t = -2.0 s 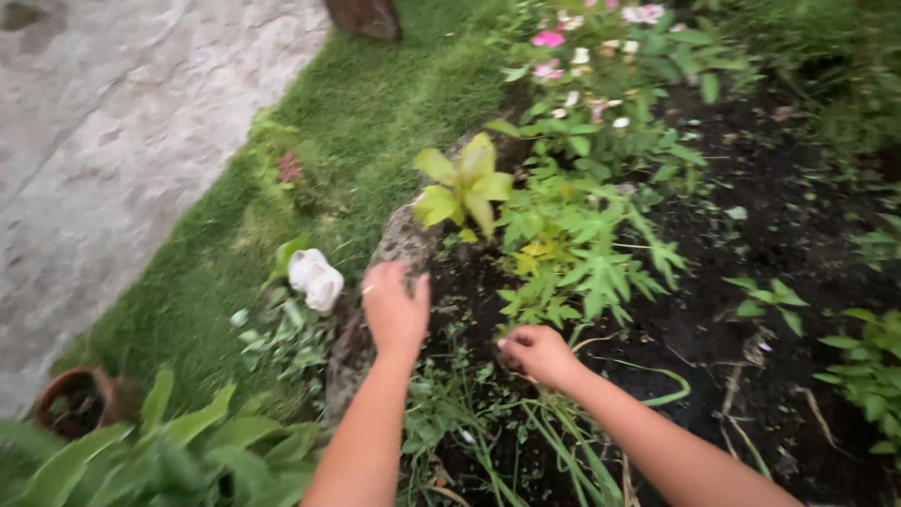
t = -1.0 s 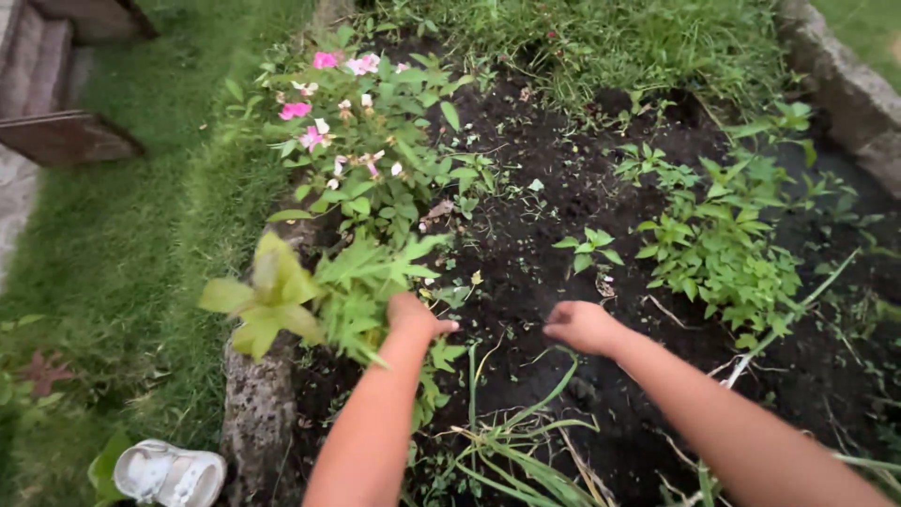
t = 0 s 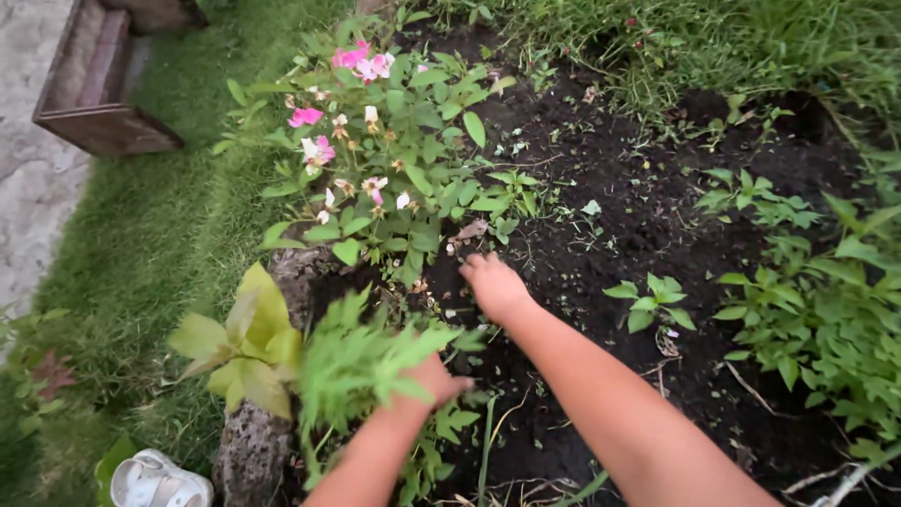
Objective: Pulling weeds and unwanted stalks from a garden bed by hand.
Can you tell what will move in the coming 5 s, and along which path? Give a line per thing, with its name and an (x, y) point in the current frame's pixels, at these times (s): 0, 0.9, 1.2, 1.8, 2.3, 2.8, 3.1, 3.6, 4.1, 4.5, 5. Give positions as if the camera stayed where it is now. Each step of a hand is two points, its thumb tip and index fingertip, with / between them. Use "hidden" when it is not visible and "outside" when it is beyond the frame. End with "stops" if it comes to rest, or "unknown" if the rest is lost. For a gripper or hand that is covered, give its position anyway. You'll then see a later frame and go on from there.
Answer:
left hand: (465, 383)/(456, 319) (497, 374)/(459, 333) (498, 369)/(460, 338) (497, 372)/(462, 342) (497, 371)/(462, 337) (495, 370)/(463, 336) (494, 368)/(461, 337) (493, 370)/(461, 338) (479, 398)/(453, 352) (423, 447)/(439, 411) outside
right hand: (480, 285)/(465, 269) (517, 248)/(517, 233) (504, 239)/(492, 223) (515, 259)/(530, 243) (507, 238)/(522, 223) (506, 231)/(516, 222) (490, 231)/(496, 225) (471, 235)/(478, 238) (432, 335)/(427, 316) (425, 329)/(421, 332) outside/(469, 492)

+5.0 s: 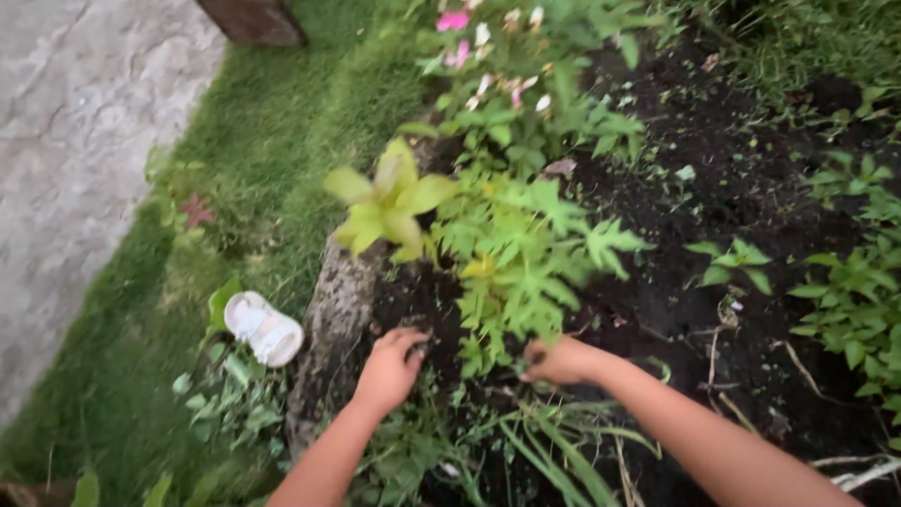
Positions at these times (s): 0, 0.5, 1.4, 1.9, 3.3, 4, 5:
bunch of pulled green weeds: (405, 448) (405, 448) (198, 454) (121, 474) stops
left hand: (420, 359)/(422, 337) (364, 376)/(362, 366) (171, 490)/(203, 462) (247, 436)/(209, 428) (329, 437)/(323, 416) (325, 439)/(319, 416) (249, 434)/(230, 427)
right hand: (522, 381)/(528, 365) outside/(380, 413) (196, 474)/(231, 394) (338, 482)/(296, 480) (449, 465)/(421, 432) (360, 451)/(383, 364) (389, 367)/(405, 363)

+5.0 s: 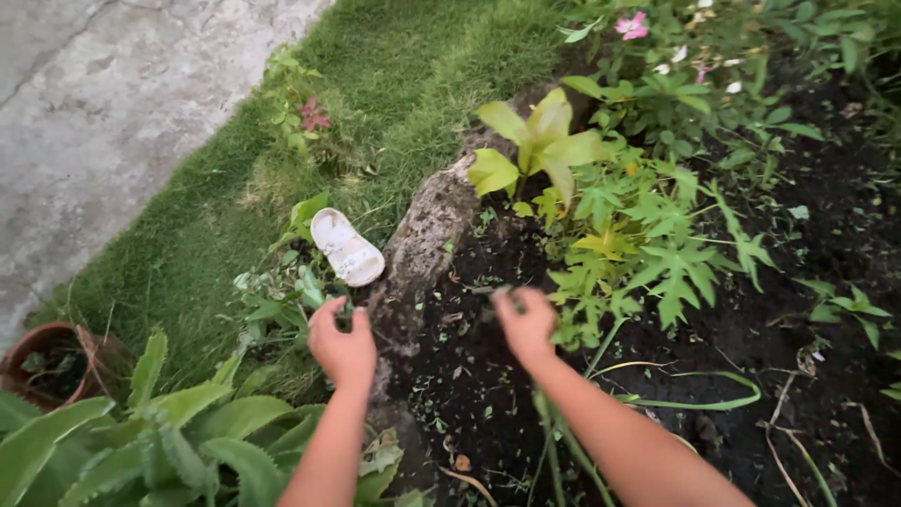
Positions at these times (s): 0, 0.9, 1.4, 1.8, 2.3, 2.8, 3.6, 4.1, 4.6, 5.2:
left hand: (363, 311)/(347, 300) (375, 300)/(355, 287) (410, 289)/(396, 273) (419, 288)/(408, 275) (386, 301)/(379, 292) (392, 290)/(380, 280) (583, 323)/(555, 344) unknown
right hand: (498, 294)/(511, 295) (571, 241)/(563, 220) (566, 267)/(556, 244) (557, 257)/(557, 251) (435, 314)/(437, 310) (486, 301)/(493, 280) outside unknown

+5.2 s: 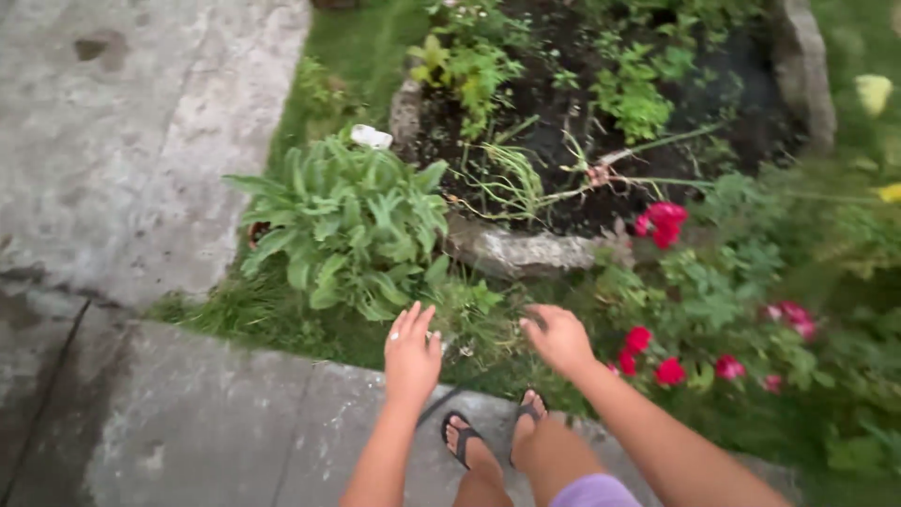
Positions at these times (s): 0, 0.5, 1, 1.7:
left hand: (435, 334)/(429, 307) (526, 214)/(516, 173) (544, 172)/(531, 126) (538, 176)/(525, 129)
right hand: (523, 323)/(527, 313) (609, 229)/(638, 191) (652, 172)/(699, 136) (648, 179)/(690, 145)

